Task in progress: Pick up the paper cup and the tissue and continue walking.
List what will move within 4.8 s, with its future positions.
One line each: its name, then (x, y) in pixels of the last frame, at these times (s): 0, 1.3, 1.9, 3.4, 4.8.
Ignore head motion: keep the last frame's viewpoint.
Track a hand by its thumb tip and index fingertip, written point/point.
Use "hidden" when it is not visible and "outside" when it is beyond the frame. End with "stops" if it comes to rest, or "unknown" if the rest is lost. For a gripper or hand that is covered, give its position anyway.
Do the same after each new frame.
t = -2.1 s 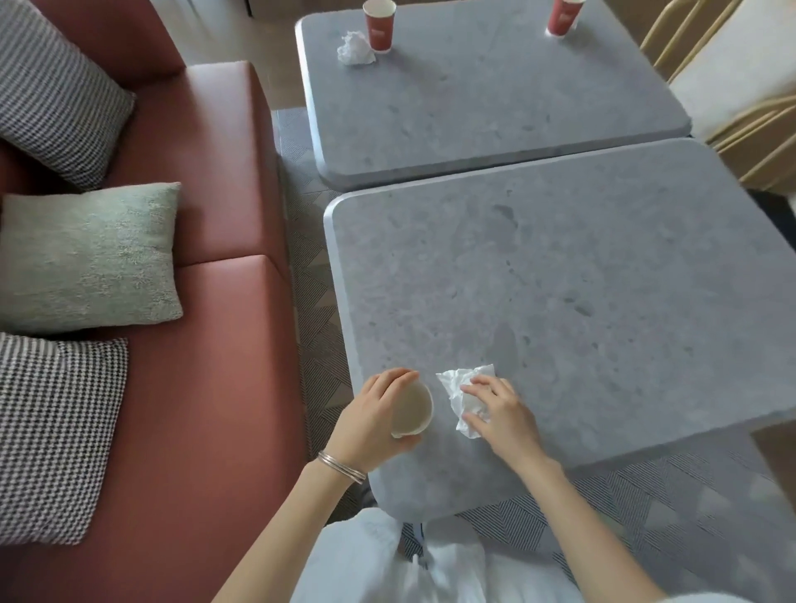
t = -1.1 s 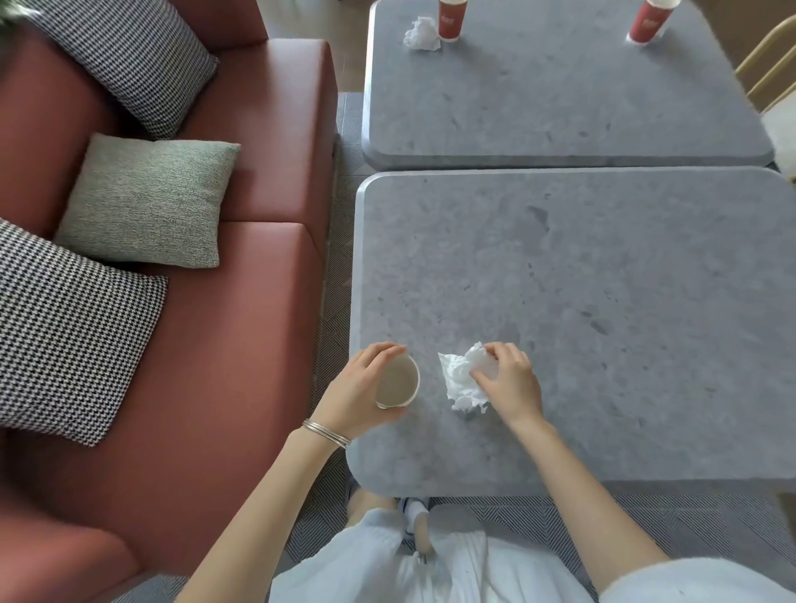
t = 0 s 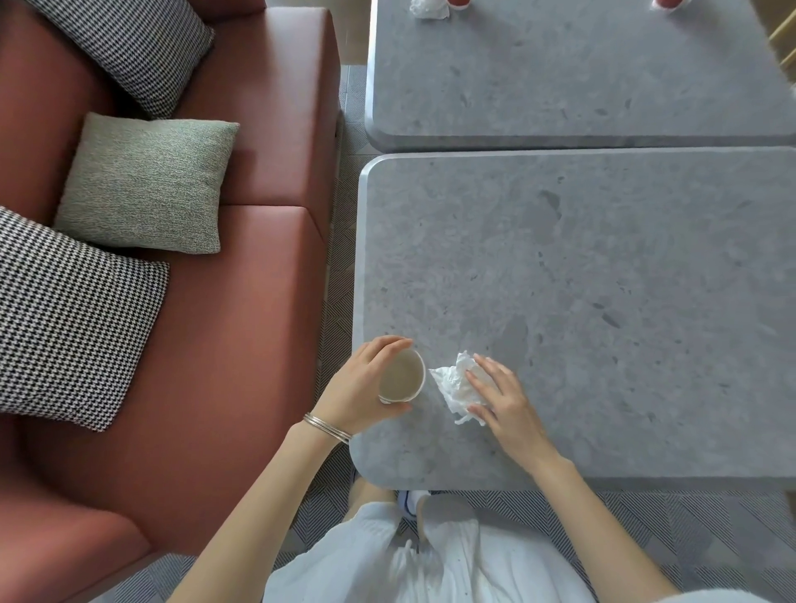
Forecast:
red paper cup: (402, 375) (371, 355) (307, 249) (318, 56) outside
crumpled white tissue: (458, 387) (424, 355) (376, 278) (385, 70) (446, 14)
left hand: (411, 405)/(409, 341) (375, 384)/(389, 330) (301, 272)/(325, 229) (324, 81)/(335, 30) (401, 4)/outside
right hand: (471, 408)/(468, 370) (423, 382)/(424, 363) (370, 291)/(373, 274) (376, 81)/(382, 65) (439, 25)/(444, 7)

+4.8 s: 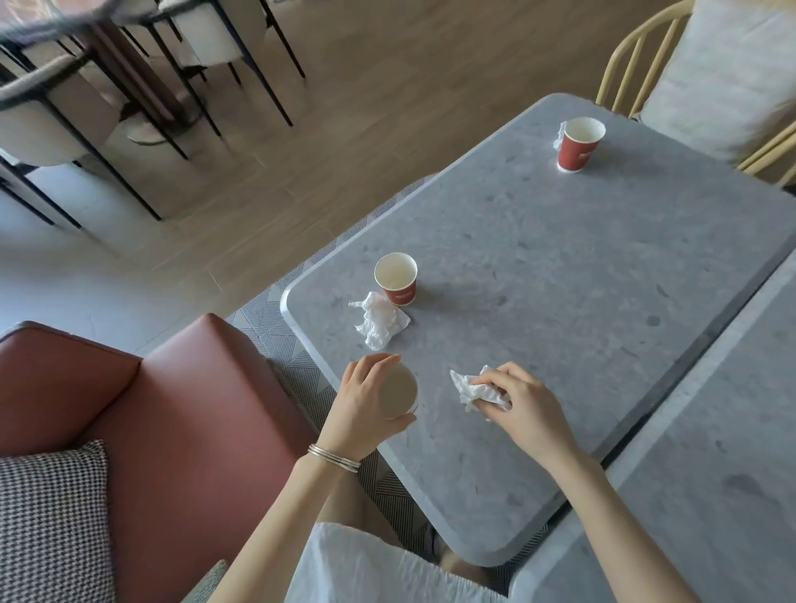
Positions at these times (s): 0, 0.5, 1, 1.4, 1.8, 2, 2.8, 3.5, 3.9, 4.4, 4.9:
red paper cup: (397, 390) (390, 379) (373, 300) (362, 238) (384, 234) (387, 236) (399, 273) (317, 244) (319, 237) (338, 225) (348, 182)
crumpled white tissue: (476, 390) (457, 377) (456, 350) (423, 310) (418, 315) (425, 311) (418, 321) (369, 308) (366, 304) (369, 305) (349, 258)
left hand: (414, 416)/(400, 355) (406, 406)/(392, 345) (385, 326)/(378, 266) (370, 265)/(372, 209) (390, 261)/(401, 208) (392, 259)/(406, 212) (397, 296)/(415, 254) (305, 264)/(337, 229) (305, 256)/(340, 226) (323, 242)/(361, 218) (332, 193)/(369, 178)
right hand: (477, 407)/(470, 386) (456, 393)/(450, 373) (452, 361)/(452, 343) (416, 321)/(420, 304) (411, 322)/(416, 307) (418, 318)/(424, 303) (413, 326)/(419, 314) (352, 311)/(370, 308) (360, 311)/(373, 302) (349, 320)/(367, 306) (354, 252)/(361, 262)

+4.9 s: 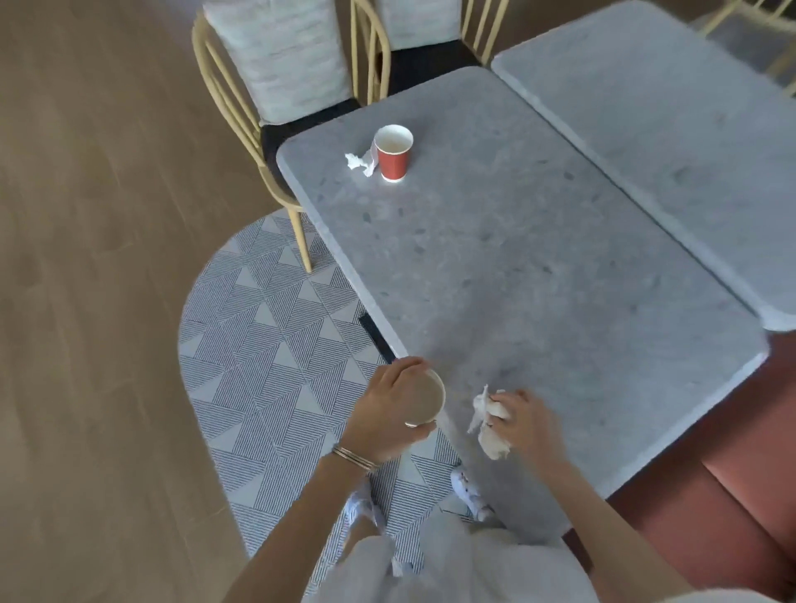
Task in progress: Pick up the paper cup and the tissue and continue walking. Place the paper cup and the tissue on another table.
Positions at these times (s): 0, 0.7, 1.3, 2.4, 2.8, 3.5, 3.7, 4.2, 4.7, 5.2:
red paper cup: (422, 397) (334, 359) (311, 371) (348, 399) (339, 398) (242, 334) (243, 294) (315, 158) (387, 77) (395, 118)
crumpled white tissue: (490, 423) (440, 374) (410, 390) (398, 420) (396, 419) (305, 363) (309, 326) (370, 229) (395, 184) (394, 183)
left hand: (435, 425)/(426, 363) (343, 390)/(342, 326) (320, 399)/(322, 339) (347, 410)/(356, 386) (340, 411)/(348, 386) (243, 361)/(257, 309) (245, 324)/(259, 267) (316, 185)/(330, 134) (381, 100)/(408, 55) (383, 131)/(421, 113)
right hand: (487, 414)/(494, 408) (443, 378)/(446, 365) (413, 391)/(416, 375) (398, 418)/(405, 417) (394, 418)/(398, 418) (305, 365)/(317, 353) (307, 325)/(321, 313) (369, 232)/(377, 219) (392, 187)/(401, 177) (392, 183)/(405, 177)

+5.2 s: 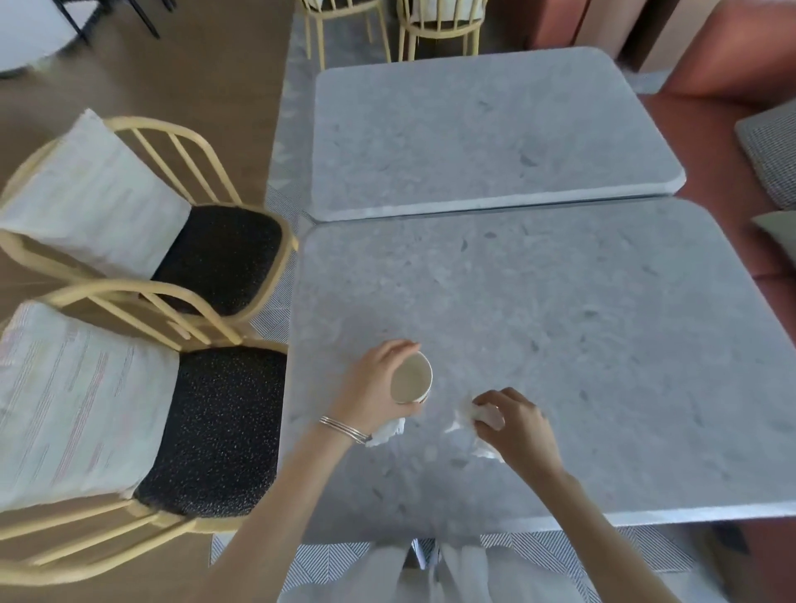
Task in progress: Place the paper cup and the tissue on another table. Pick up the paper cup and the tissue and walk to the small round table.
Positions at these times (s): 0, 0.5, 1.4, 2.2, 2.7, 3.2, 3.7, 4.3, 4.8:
red paper cup: (410, 378) (401, 361) (339, 366) (402, 398) outside outside hidden hidden hidden
crumpled white tissue: (479, 423) (458, 420) (379, 400) (443, 452) outside outside hidden hidden hidden
left hand: (423, 404)/(419, 345) (407, 383)/(411, 331) (336, 393)/(356, 338) (391, 422)/(427, 377) outside outside unknown
right hand: (478, 424)/(475, 404) (459, 423)/(454, 402) (375, 422)/(387, 396) (435, 481)/(447, 453) outside outside unknown

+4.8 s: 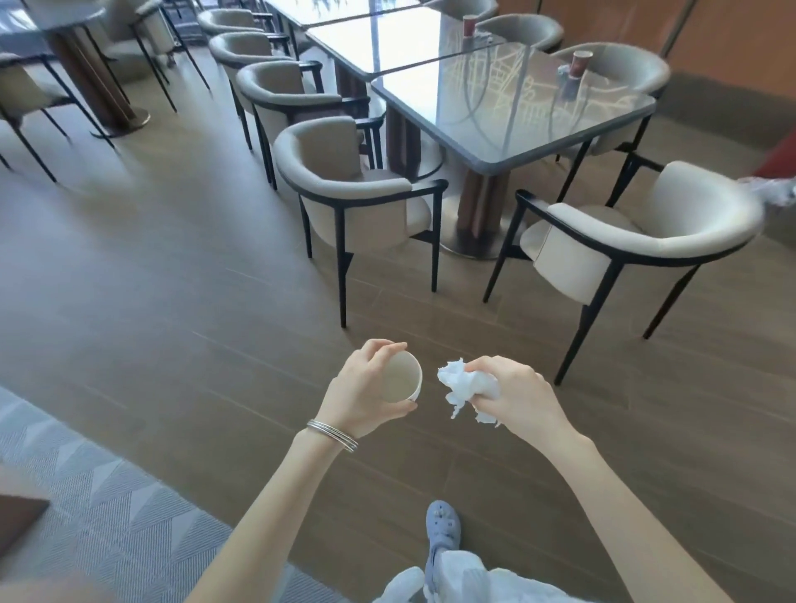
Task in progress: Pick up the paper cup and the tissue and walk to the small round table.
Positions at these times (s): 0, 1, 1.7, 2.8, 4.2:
red paper cup: (399, 378) (572, 217) (672, 186) outside outside
crumpled white tissue: (468, 387) (622, 232) (712, 211) outside outside
left hand: (416, 404)/(406, 341) (576, 236)/(584, 198) (672, 203)/(690, 173) outside outside
right hand: (479, 397)/(465, 375) (625, 238)/(622, 224) (714, 217)/(716, 206) outside outside

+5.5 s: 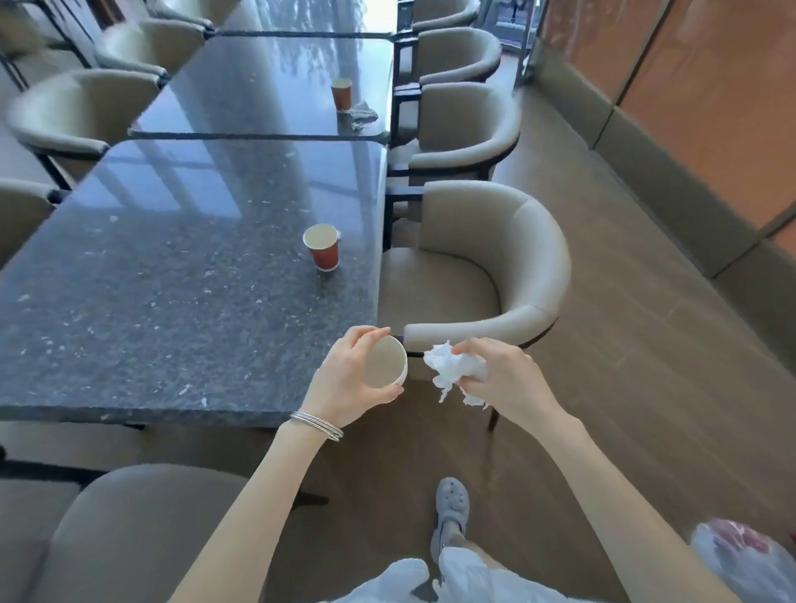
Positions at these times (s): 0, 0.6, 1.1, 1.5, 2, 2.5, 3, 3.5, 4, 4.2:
red paper cup: (384, 363) (346, 242) (308, 192) (310, 201) (303, 228) (283, 236) (282, 234) (290, 236) (317, 242) (348, 229)
crumpled white tissue: (454, 369) (406, 244) (361, 199) (344, 194) (322, 221) (315, 236) (314, 239) (320, 245) (356, 245) (388, 229)
left hand: (404, 387)/(386, 328) (367, 254)/(338, 216) (326, 202)/(301, 170) (330, 202)/(305, 185) (316, 236)/(296, 212) (299, 245)/(275, 219) (299, 243)/(273, 217) (307, 245)/(283, 217) (330, 252)/(312, 223) (362, 240)/(344, 209)
right hand: (463, 379)/(454, 356) (417, 248)/(403, 234) (370, 201)/(357, 191) (350, 195)/(339, 187) (329, 221)/(319, 214) (321, 248)/(312, 227) (322, 246)/(312, 238) (327, 263)/(321, 255) (359, 253)/(351, 242) (391, 237)/(383, 223)

